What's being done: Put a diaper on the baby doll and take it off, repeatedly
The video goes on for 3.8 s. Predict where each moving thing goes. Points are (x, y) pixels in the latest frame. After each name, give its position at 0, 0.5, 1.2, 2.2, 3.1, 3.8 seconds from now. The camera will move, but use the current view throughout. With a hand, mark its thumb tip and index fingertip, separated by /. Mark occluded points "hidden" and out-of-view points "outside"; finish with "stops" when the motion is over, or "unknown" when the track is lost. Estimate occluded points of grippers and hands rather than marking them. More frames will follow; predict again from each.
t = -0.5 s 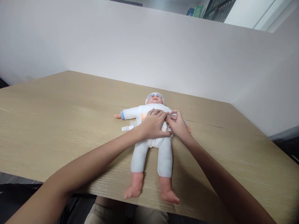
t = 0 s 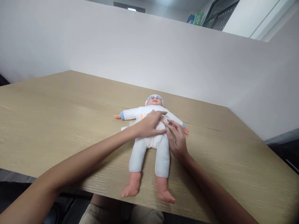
white diaper with orange print: (153, 134) (152, 130) (150, 131) (153, 132) (154, 125) (153, 126)
left hand: (167, 129)/(169, 114) (135, 123)/(138, 123) (135, 120)/(123, 125) (144, 116)/(141, 118) (150, 138)/(141, 136) (146, 137)/(143, 138)
right hand: (168, 131)/(163, 123) (171, 128)/(165, 120) (139, 121)/(141, 116) (150, 115)/(145, 112) (154, 140)/(156, 139) (152, 146)/(153, 142)

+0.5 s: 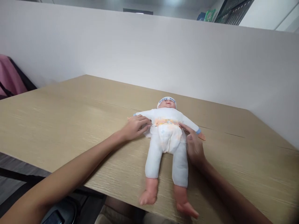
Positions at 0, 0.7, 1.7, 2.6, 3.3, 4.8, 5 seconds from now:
left hand: (149, 126)/(152, 126) (149, 124)/(138, 128) (158, 120)/(155, 121) (166, 142)/(156, 140) (162, 142)/(159, 142) (162, 140)/(161, 140) (163, 140)/(161, 139)
right hand: (189, 134)/(181, 124) (153, 124)/(155, 119) (165, 118)/(159, 115) (170, 145)/(172, 145) (168, 152)/(169, 147) (174, 148)/(173, 146) (172, 145)/(173, 147)

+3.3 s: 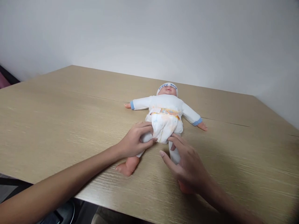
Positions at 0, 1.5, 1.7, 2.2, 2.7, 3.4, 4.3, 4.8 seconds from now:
left hand: (157, 139)/(154, 140) (157, 137)/(156, 137) (158, 137)/(156, 136) (159, 137)/(160, 135) (157, 131)/(156, 136) (155, 129)/(153, 131) (144, 117)/(145, 124) (147, 108)/(144, 101)
right hand: (164, 150)/(166, 144) (171, 145)/(171, 143) (169, 142)/(170, 144) (169, 142)/(171, 143) (170, 139)/(169, 141) (172, 139)/(174, 141) (195, 124)/(194, 119) (182, 113)/(184, 108)

